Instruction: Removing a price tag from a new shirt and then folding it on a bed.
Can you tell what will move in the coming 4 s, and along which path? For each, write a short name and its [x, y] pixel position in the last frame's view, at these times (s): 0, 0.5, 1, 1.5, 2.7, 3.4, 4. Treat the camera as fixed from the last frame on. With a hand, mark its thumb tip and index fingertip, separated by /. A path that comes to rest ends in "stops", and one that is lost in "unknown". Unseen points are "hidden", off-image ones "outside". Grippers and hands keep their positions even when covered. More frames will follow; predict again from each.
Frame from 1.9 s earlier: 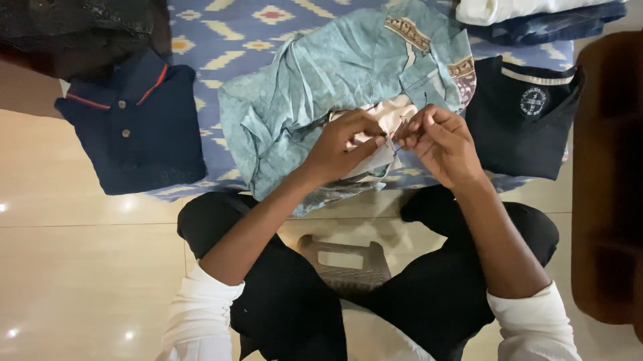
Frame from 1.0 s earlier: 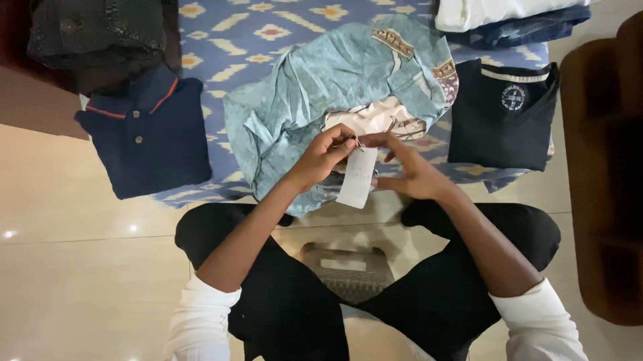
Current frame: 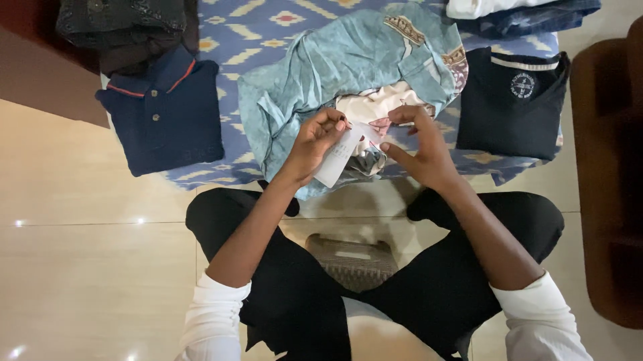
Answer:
white paper price tags with string: [340, 155] [331, 151] [333, 149] [350, 159] [350, 168] [350, 146] [358, 131]
left hand: [343, 125]/[346, 125] [334, 118]/[336, 119] [334, 115]/[337, 116] [353, 129]/[354, 132] [355, 151]/[353, 150] [345, 149]/[344, 145] [363, 100]/[368, 98]
right hand: [383, 148]/[396, 116] [376, 162]/[375, 149] [390, 137]/[389, 132] [392, 133]/[391, 130] [400, 132]/[400, 137] [390, 142]/[390, 144] [408, 135]/[412, 120]

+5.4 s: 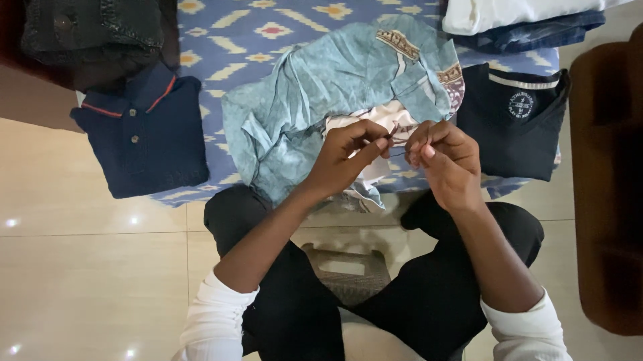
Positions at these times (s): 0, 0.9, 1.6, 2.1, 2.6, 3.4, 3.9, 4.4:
right hand: [427, 148]/[425, 147] [415, 129]/[407, 133] [397, 145]/[394, 145] [391, 150]/[394, 151] [396, 148]/[396, 144] [398, 145]/[399, 140] [401, 141]/[402, 140] [400, 146]/[403, 143]

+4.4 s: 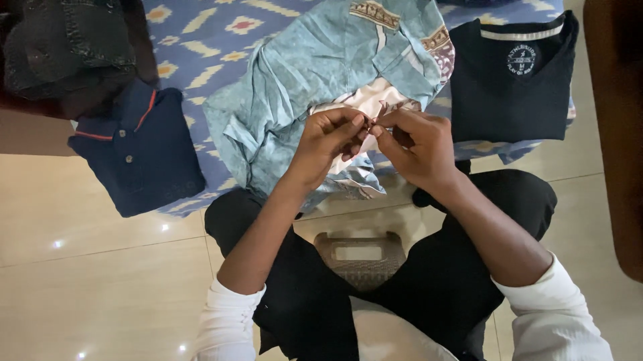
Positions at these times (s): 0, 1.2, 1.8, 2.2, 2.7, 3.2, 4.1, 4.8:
left hand: [358, 118]/[368, 126] [363, 125]/[367, 125] [361, 124]/[367, 122] [365, 124]/[368, 124] [367, 125]/[370, 126] [358, 127]/[360, 124] [361, 129]/[359, 137] [362, 129]/[366, 137]
right hand: [378, 129]/[380, 125] [380, 130]/[380, 124] [378, 130]/[378, 126] [380, 132]/[379, 126] [379, 132]/[379, 127] [365, 132]/[379, 123] [368, 135]/[373, 129] [371, 136]/[372, 133]

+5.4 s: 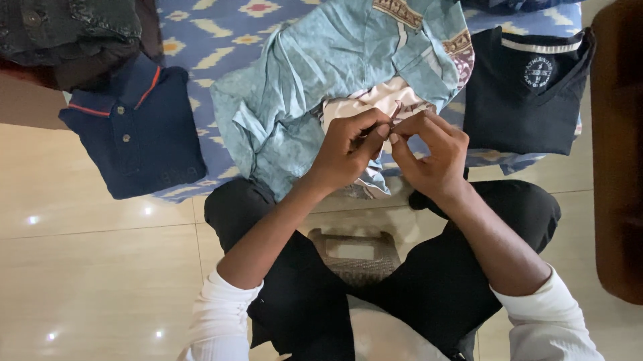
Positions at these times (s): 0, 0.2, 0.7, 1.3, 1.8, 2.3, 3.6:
white paper price tags with string: hidden hidden hidden hidden hidden [421, 152] [469, 276]
left hand: [388, 129]/[388, 135] [388, 131]/[390, 138] [378, 128]/[380, 138] [353, 101]/[354, 106] [362, 115]/[361, 113] [415, 168]/[400, 147] [380, 172]/[381, 155]
right hand: [396, 134]/[399, 132] [397, 137]/[398, 133] [388, 134]/[389, 129] [386, 139]/[383, 130] [416, 112]/[412, 112] [426, 135]/[428, 126] [479, 282]/[487, 283]

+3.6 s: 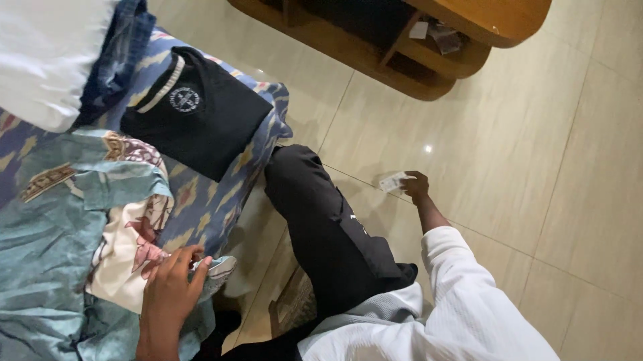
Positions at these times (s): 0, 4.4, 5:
white paper price tags with string: [394, 182] [447, 85] [447, 85]
left hand: [208, 260]/[198, 247] [300, 274]/[300, 268] [316, 226]/[317, 223]
right hand: [402, 177]/[407, 170] [426, 129]/[428, 128] [387, 169]/[386, 168]

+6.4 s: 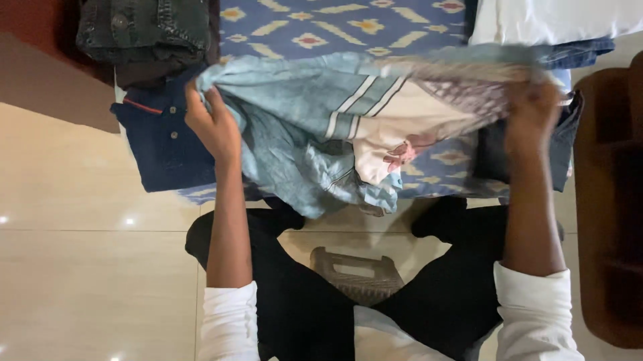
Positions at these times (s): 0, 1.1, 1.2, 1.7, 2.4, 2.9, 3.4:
light blue patterned shirt: [347, 125] [396, 111] [363, 96] [329, 105] [337, 99] [339, 113] [339, 111]
left hand: [215, 88]/[203, 70] [240, 11]/[229, 8] [288, 67]/[267, 38] [306, 183]/[306, 162] [354, 189]/[374, 163] [335, 169]/[328, 162] [322, 148]/[330, 136]

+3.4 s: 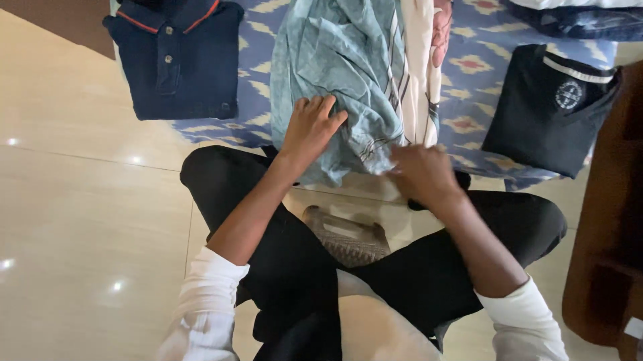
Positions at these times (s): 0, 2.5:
light blue patterned shirt: [357, 80] [326, 316]
left hand: [328, 121]/[340, 109] [341, 333]/[357, 306]
right hand: [383, 175]/[397, 159] [382, 77]/[369, 46]

